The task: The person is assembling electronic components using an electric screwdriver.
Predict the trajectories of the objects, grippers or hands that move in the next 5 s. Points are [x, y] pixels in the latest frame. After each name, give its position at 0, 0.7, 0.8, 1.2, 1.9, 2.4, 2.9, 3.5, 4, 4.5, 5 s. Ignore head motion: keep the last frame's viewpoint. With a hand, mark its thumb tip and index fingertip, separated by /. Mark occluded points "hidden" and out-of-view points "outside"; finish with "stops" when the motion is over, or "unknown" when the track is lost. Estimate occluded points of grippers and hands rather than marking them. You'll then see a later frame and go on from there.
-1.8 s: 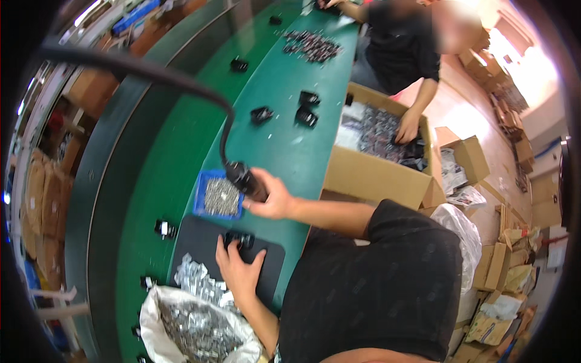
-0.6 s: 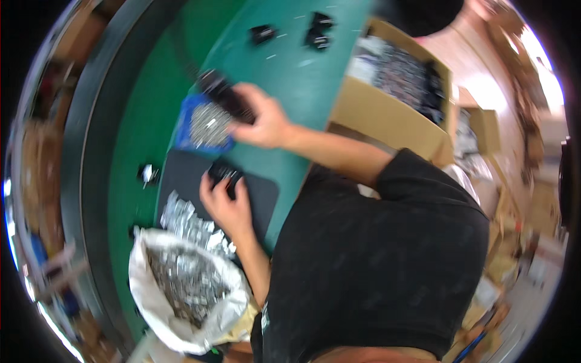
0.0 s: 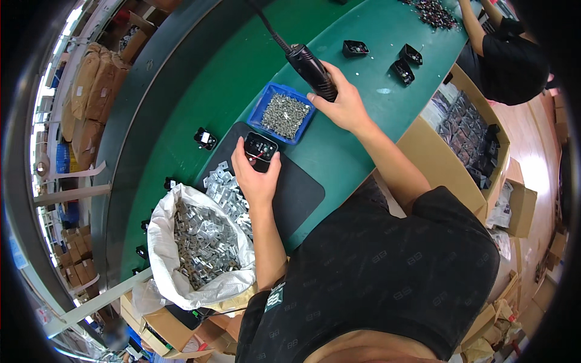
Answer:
black electric screwdriver: [312, 73] [343, 68] [365, 60] [353, 77] [302, 74] [317, 71] [325, 78] [334, 102] [327, 115] [309, 122] [315, 122]
black plastic housing with wires: [260, 150] [248, 152] [260, 166] [265, 176] [265, 176] [265, 176] [261, 176] [248, 172] [248, 172] [248, 172] [260, 177]
small metal bracket: hidden hidden hidden [263, 198] [258, 195] [266, 175] [262, 174] hidden hidden hidden hidden
small silver screw: hidden hidden hidden hidden hidden hidden hidden [281, 159] [277, 168] [266, 176] [276, 178]
left hand: [275, 155]/[241, 137] [261, 157]/[229, 141] [274, 175]/[243, 154] [270, 209]/[249, 198] [260, 202]/[256, 203] [266, 181]/[261, 180] [265, 176]/[247, 168] [296, 161]/[290, 157] [294, 167]/[288, 161] [280, 178]/[269, 172] [274, 182]/[265, 177]
right hand: [311, 98]/[319, 64] [330, 78]/[331, 52] [342, 72]/[342, 38] [339, 72]/[340, 41] [281, 77]/[287, 46] [301, 70]/[301, 40] [323, 73]/[314, 37] [353, 98]/[324, 44] [352, 116]/[316, 51] [333, 131]/[297, 81] [330, 128]/[298, 80]

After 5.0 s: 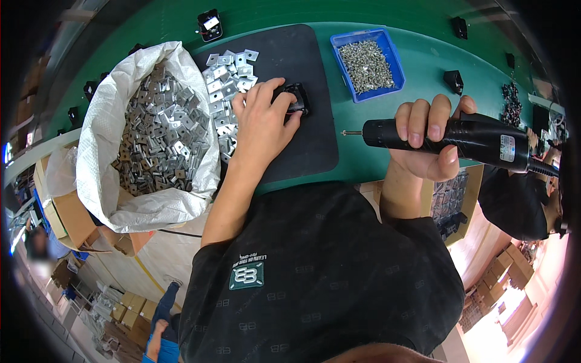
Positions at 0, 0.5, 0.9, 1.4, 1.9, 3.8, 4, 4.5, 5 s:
black electric screwdriver: [447, 138] [441, 137] [433, 131] [428, 127] [425, 129] [432, 140] [420, 139] [408, 121] [393, 114]
black plastic housing with wires: [292, 100] [297, 102] [294, 103] [297, 108] [296, 118] [303, 131] [302, 128] stops
small metal bracket: hidden hidden [294, 97] [298, 108] hidden [300, 128] [300, 123] [300, 120] [300, 118]
small silver screw: [344, 133] [340, 136] [330, 136] [325, 136] [325, 140] [331, 150] [321, 142] hidden hidden
left hand: [295, 113]/[292, 102] [294, 102]/[291, 94] [299, 106]/[294, 87] [295, 120]/[295, 87] [291, 120]/[298, 90] [296, 132]/[300, 105] [293, 130]/[294, 104] [297, 136]/[295, 101] [308, 141]/[300, 100]
right hand: [454, 161]/[473, 96] [444, 158]/[458, 90] [431, 155]/[442, 84] [424, 148]/[433, 80] [421, 151]/[429, 82] [428, 163]/[437, 94] [409, 156]/[425, 88] [388, 127]/[419, 72] [361, 112]/[395, 74]

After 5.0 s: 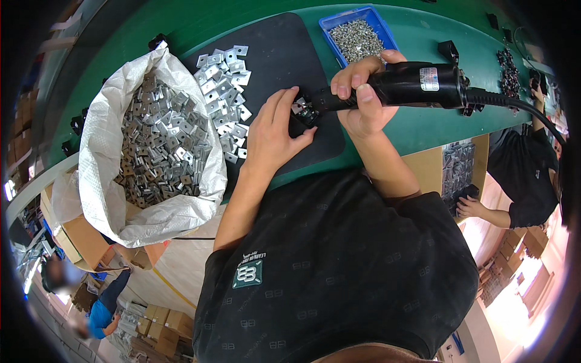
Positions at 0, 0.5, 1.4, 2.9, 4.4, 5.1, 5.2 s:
black electric screwdriver: [392, 89] [390, 89] [412, 68] outside [328, 9] stops
small metal bracket: [299, 107] [301, 106] [296, 96] hidden hidden hidden hidden
left hand: [310, 129]/[295, 89] [310, 128]/[297, 88] [304, 115]/[291, 74] outside [408, 173]/[410, 172] stops
right hand: [359, 91]/[388, 48] [355, 90]/[384, 48] [367, 69]/[395, 14] [450, 146]/[449, 146] [432, 144]/[435, 145] [438, 150]/[438, 150] [437, 150]/[437, 149]

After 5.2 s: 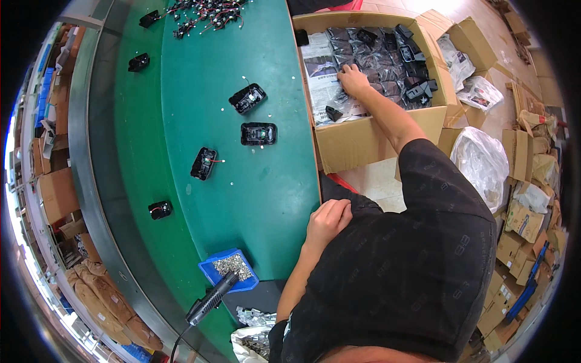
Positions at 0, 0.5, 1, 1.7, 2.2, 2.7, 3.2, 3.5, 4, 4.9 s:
bunch of clear plastic bags: [346, 82] [326, 79] [363, 83] [341, 58] [325, 60] [327, 70] [333, 44] [335, 46] [340, 64] [330, 181]
left hand: [348, 205]/[346, 204] [349, 204]/[347, 202] [348, 205]/[347, 204] [347, 205]/[347, 202] [346, 204]/[345, 201] [346, 206]/[346, 203] [348, 206]/[346, 202] [347, 206]/[346, 201] [345, 204]/[344, 202] [335, 176]/[334, 164]
right hand: [343, 81]/[342, 78] [334, 70]/[331, 70] [354, 69]/[354, 62] [334, 61]/[334, 53] [332, 63]/[334, 61] [322, 53]/[326, 53] [333, 37]/[331, 32] [329, 39]/[332, 40] [346, 44]/[344, 46] [351, 108]/[350, 95]

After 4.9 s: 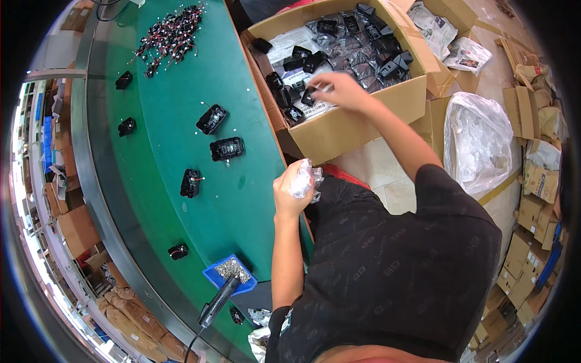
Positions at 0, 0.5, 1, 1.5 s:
clear plastic bag: [343, 66] [340, 65] [337, 71] [333, 73]
right hand: [319, 102]/[315, 90] [341, 81]/[336, 76] [340, 56]/[341, 55] [331, 93]/[334, 84]

